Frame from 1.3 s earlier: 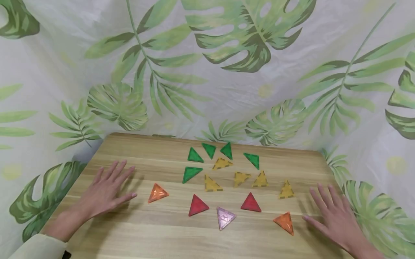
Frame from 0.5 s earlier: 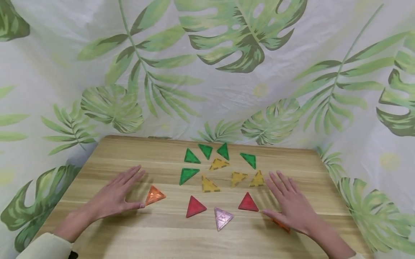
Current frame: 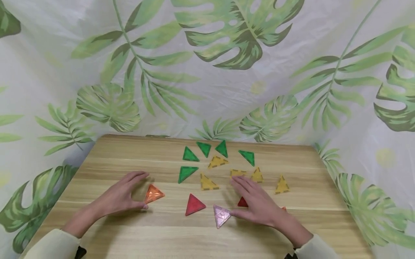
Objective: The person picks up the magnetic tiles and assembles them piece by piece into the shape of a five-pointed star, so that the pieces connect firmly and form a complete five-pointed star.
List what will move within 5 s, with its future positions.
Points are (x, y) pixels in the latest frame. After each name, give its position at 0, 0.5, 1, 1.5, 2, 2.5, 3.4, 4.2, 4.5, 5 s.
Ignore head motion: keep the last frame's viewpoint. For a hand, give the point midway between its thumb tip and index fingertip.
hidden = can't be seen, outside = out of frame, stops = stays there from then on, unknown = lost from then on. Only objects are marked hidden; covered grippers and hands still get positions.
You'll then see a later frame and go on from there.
orange triangular magnetic tile: (154, 194) (154, 194) (154, 194) (154, 194) (156, 197) (161, 201) (167, 202) stops
red triangular magnetic tile: (194, 205) (194, 205) (194, 205) (193, 205) (192, 205) (185, 202) (179, 203) stops
left hand: (142, 189) (145, 193) (147, 194) (147, 193) (150, 194) (154, 198) (160, 199) (168, 202) stops
right hand: (222, 194) (200, 200) (187, 201) (184, 202) (183, 202) (176, 199) (171, 201) (195, 201) (207, 204) (211, 214)

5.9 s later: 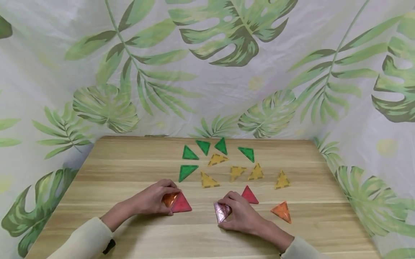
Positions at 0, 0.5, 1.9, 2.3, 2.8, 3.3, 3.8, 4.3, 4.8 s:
orange triangular magnetic tile: (171, 199) (173, 201) (179, 203) (182, 201) (183, 200) (186, 198) (189, 198) stops
red triangular magnetic tile: (181, 204) (183, 207) (188, 209) (186, 211) (184, 212) stops
light purple triangular magnetic tile: (222, 212) (214, 206) (200, 207) (199, 212) (197, 215) (194, 219) (191, 222) (189, 224) (187, 226)
left hand: (171, 201) (172, 204) (177, 205) (174, 203) (174, 208) (176, 208) (179, 211) stops
right hand: (211, 212) (204, 207) (191, 208) (192, 214) (201, 212) (224, 199) (236, 195) stops

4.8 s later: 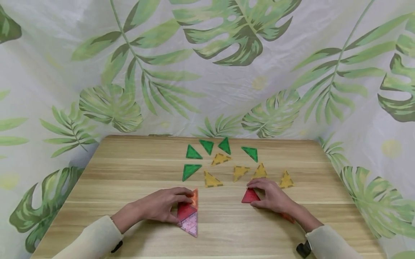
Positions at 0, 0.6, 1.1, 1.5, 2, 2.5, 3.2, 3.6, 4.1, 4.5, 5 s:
red triangular magnetic tile: (250, 196) (235, 201) (221, 202) (214, 202) (204, 201) stops
orange triangular magnetic tile: (287, 217) (287, 217) (287, 217) (287, 217) (287, 217) (287, 217) (287, 217) (287, 217) (287, 217) (287, 217) (282, 209)
right hand: (240, 194) (226, 198) (212, 199) (204, 199) (195, 199) (198, 200) (224, 198) (245, 199) (266, 203) (275, 209) (277, 211)

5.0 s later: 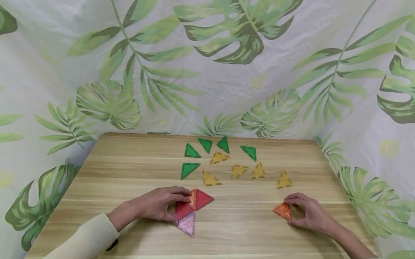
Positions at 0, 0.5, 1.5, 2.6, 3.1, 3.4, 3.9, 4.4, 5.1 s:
orange triangular magnetic tile: (192, 199) (193, 198) (192, 198) (192, 198) (192, 198) (192, 198) (191, 198) (180, 196) (157, 189)
red triangular magnetic tile: (182, 210) (182, 210) (182, 210) (183, 210) (182, 210) (182, 210) (181, 210) (171, 208) (147, 200)
light purple triangular magnetic tile: (187, 224) (188, 223) (188, 224) (187, 224) (187, 224) (188, 223) (187, 224) (175, 222) (151, 213)
red triangular magnetic tile: (202, 199) (203, 198) (203, 198) (201, 197) (201, 197) (201, 197) (198, 198) (188, 196) (166, 189)
orange triangular magnetic tile: (283, 211) (276, 210) (238, 213) (207, 221) (202, 223) (201, 224) (200, 224) (188, 222) (164, 212)
left hand: (179, 211) (178, 211) (179, 211) (179, 210) (178, 211) (178, 211) (177, 210) (166, 208) (143, 200)
right hand: (275, 211) (269, 208) (234, 208) (204, 217) (198, 221) (196, 221) (196, 212) (184, 211) (161, 202)

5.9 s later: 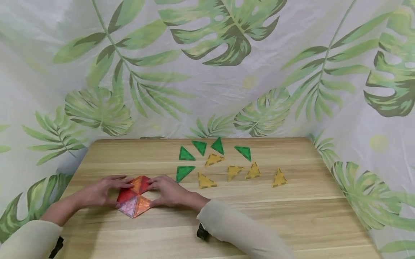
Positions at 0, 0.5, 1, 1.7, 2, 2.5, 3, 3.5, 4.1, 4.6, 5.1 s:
orange triangular magnetic tile: (136, 185) (130, 181) (129, 179) stops
red triangular magnetic tile: (125, 196) (120, 192) (118, 190) stops
light purple triangular magnetic tile: (128, 207) (123, 203) (121, 201) (115, 201) stops
red triangular magnetic tile: (145, 183) (139, 180) stops
orange triangular magnetic tile: (142, 206) (136, 202) (134, 199) (137, 200) stops
green triangular magnetic tile: (183, 172) (183, 172) (183, 172) (183, 172) (183, 172) (183, 172) (183, 172) (183, 173) (181, 178) (180, 179) (176, 180)
yellow triangular magnetic tile: (205, 181) (205, 181) (205, 181) (205, 181) (205, 181) (205, 181) (205, 181) (203, 182) (202, 189) stops
left hand: (122, 195) (116, 192) (114, 190) (132, 182) (148, 182) (166, 182) (174, 177) (175, 175) (173, 181) (171, 184) (168, 184)
right hand: (141, 197) (136, 193) (134, 191) (146, 193) (164, 193) (191, 186) (194, 184) (193, 183) (195, 189) stops

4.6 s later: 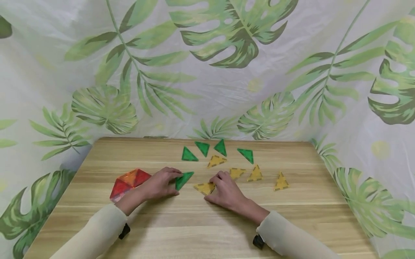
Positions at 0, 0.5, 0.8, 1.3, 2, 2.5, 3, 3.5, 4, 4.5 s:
green triangular magnetic tile: (183, 179) (179, 180) (177, 180) (175, 182) stops
yellow triangular magnetic tile: (206, 189) (203, 189) (199, 189) (190, 189) (184, 186) (182, 186) (183, 182) stops
left hand: (174, 183) (171, 184) (169, 184) (168, 185) (168, 187) (168, 187) (169, 184) (175, 170) (178, 158) (181, 154)
right hand: (200, 189) (198, 187) (195, 185) (185, 183) (179, 182) (176, 181) (180, 177) (198, 165) (205, 161) (205, 160)

